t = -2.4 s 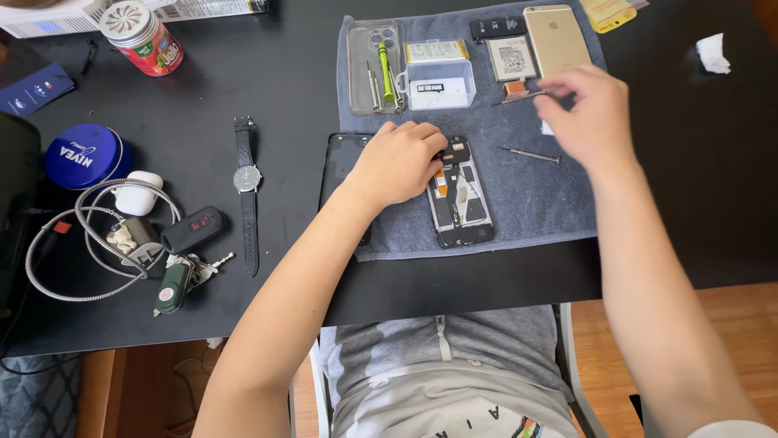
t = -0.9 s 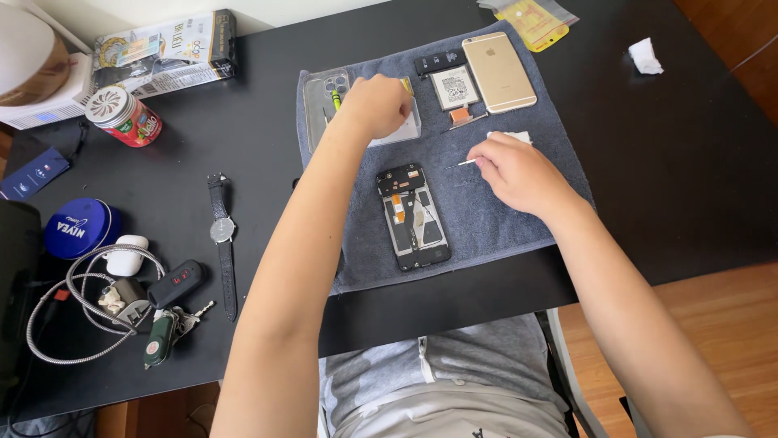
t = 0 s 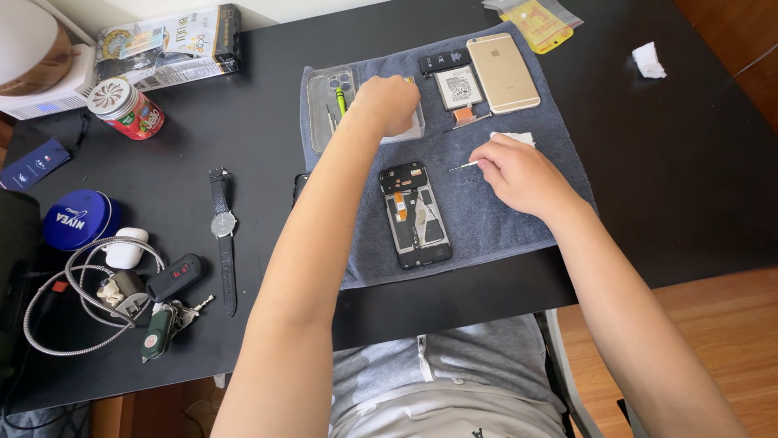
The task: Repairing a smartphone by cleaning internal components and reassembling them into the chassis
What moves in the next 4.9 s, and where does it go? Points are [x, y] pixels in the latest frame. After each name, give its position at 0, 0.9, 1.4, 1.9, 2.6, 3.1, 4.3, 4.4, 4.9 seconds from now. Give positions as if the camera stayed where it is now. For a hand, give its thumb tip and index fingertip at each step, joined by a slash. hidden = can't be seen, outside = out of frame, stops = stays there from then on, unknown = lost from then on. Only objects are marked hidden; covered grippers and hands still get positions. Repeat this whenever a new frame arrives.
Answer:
small silver precision screwdriver: [472, 164] [473, 163] [426, 124] [394, 137] [396, 144] [396, 146] [405, 144] [402, 144] [385, 138]
left hand: [396, 112]/[399, 112] [387, 111]/[390, 112] [376, 167]/[375, 157] [380, 162]/[377, 154] [378, 166]/[373, 158] [380, 168]/[374, 161] [382, 172]/[379, 163] stops
right hand: [484, 161]/[474, 164] [485, 162]/[474, 163] [438, 115]/[430, 123] [409, 123]/[399, 133] [407, 131]/[399, 142] [407, 134]/[400, 146] [405, 142]/[404, 133] [401, 145]/[401, 132] [386, 143]/[388, 120]

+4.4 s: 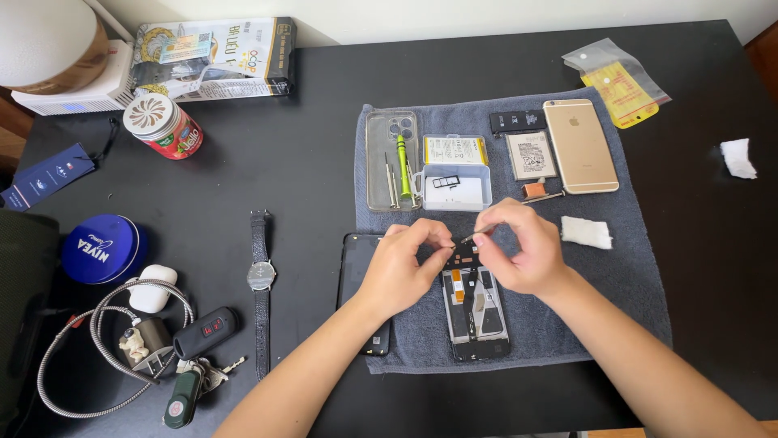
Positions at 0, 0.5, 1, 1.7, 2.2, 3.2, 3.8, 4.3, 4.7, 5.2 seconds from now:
small silver precision screwdriver: [479, 232] [460, 222] [446, 223] [447, 221] [445, 220] [446, 218] [445, 217] [444, 223] stops
left hand: [447, 251]/[448, 244] [446, 250]/[447, 240] [438, 245]/[440, 231] [439, 245]/[443, 233] [439, 243]/[444, 233] [431, 243]/[446, 223] [434, 243]/[445, 225] [425, 244]/[435, 228] [426, 255]/[427, 257] [442, 271]/[434, 247]
right hand: [477, 232]/[481, 222] [459, 226]/[469, 206] [453, 222]/[450, 213] [455, 220]/[450, 216] [453, 218]/[448, 214] [453, 216]/[448, 213] [452, 215]/[450, 214] [450, 219]/[446, 218] stops

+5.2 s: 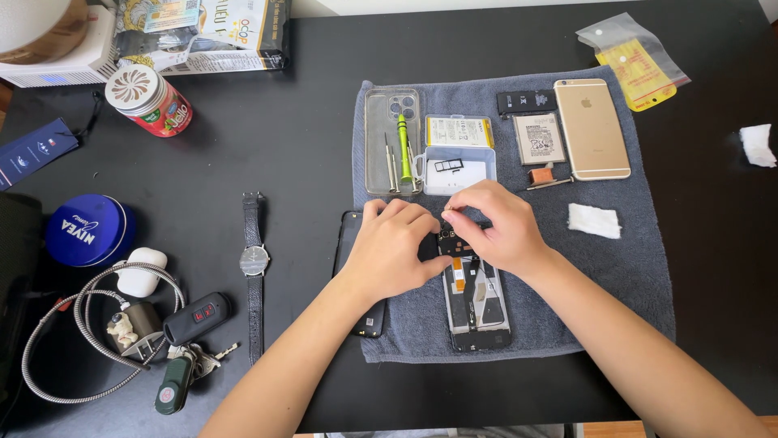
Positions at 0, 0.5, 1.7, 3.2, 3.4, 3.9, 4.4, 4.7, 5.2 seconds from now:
small silver precision screwdriver: [445, 215] [447, 213] [447, 210] [446, 214] [446, 215] [445, 215] [487, 185] [541, 192] [551, 200]
left hand: [442, 259]/[434, 234] [448, 256]/[438, 235] [449, 257]/[452, 247] [444, 263]/[436, 269] [444, 263]/[435, 269] [445, 263]/[435, 269] [444, 263]/[458, 245] [450, 258]/[445, 253] [449, 163]/[446, 159]
right hand: [449, 211]/[449, 203] [450, 209]/[451, 202] [451, 209]/[448, 201] [449, 213]/[450, 204] [450, 215]/[448, 205] [448, 214]/[446, 206] [481, 190]/[497, 168] [536, 198]/[557, 176] [549, 202]/[573, 182]

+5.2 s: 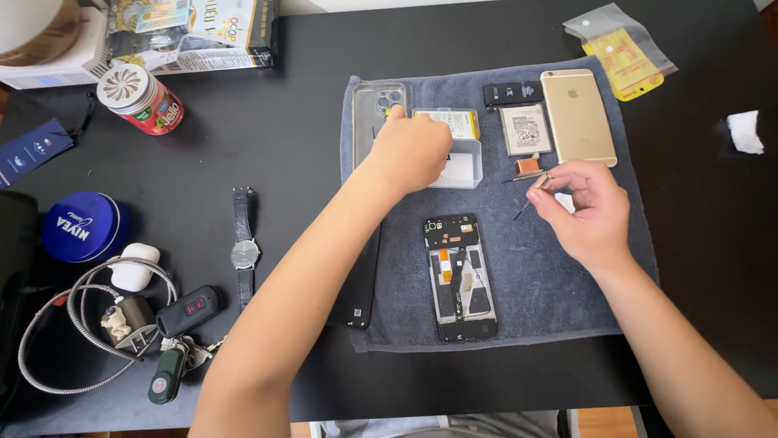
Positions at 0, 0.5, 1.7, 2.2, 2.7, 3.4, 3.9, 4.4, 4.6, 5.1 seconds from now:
small silver precision screwdriver: [534, 191] [537, 189] [535, 188] [535, 187] [528, 183] [507, 186] [505, 187] [505, 193] [498, 193] [484, 196]
left hand: [436, 157]/[433, 153] [438, 161]/[442, 158] [437, 166]/[435, 161] [444, 159]/[443, 153] [463, 211]/[461, 218] [472, 211]/[473, 205] [475, 216]/[473, 211] [474, 216]/[473, 212] [473, 217]/[473, 207] [468, 216]/[480, 196]
right hand: [532, 193]/[555, 173] [537, 191]/[560, 170] [535, 187]/[557, 168] [535, 188]/[554, 168] [524, 190]/[546, 168] [514, 184]/[544, 167] [513, 184]/[538, 165] [512, 186]/[542, 173] [503, 190]/[525, 177] [481, 195]/[487, 186]

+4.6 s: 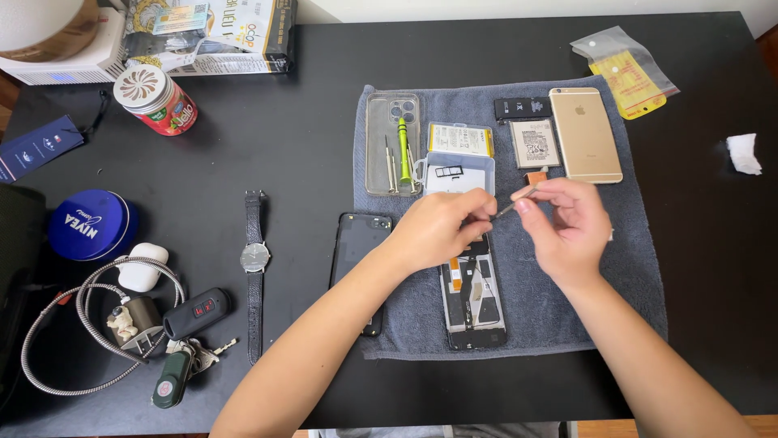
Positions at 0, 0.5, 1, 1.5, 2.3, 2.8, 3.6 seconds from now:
small silver precision screwdriver: [514, 203] [501, 206] [495, 207] [499, 205] [497, 208] stops
left hand: [488, 227]/[489, 217] [481, 225]/[494, 206] [481, 228]/[489, 212] [477, 223]/[491, 204] [466, 222]/[482, 207] stops
right hand: [519, 201]/[541, 189] [498, 205]/[504, 196] [499, 206]/[501, 199] [502, 201]/[510, 193] [500, 205]/[506, 198] [498, 205]/[503, 199] [498, 208]/[501, 203]

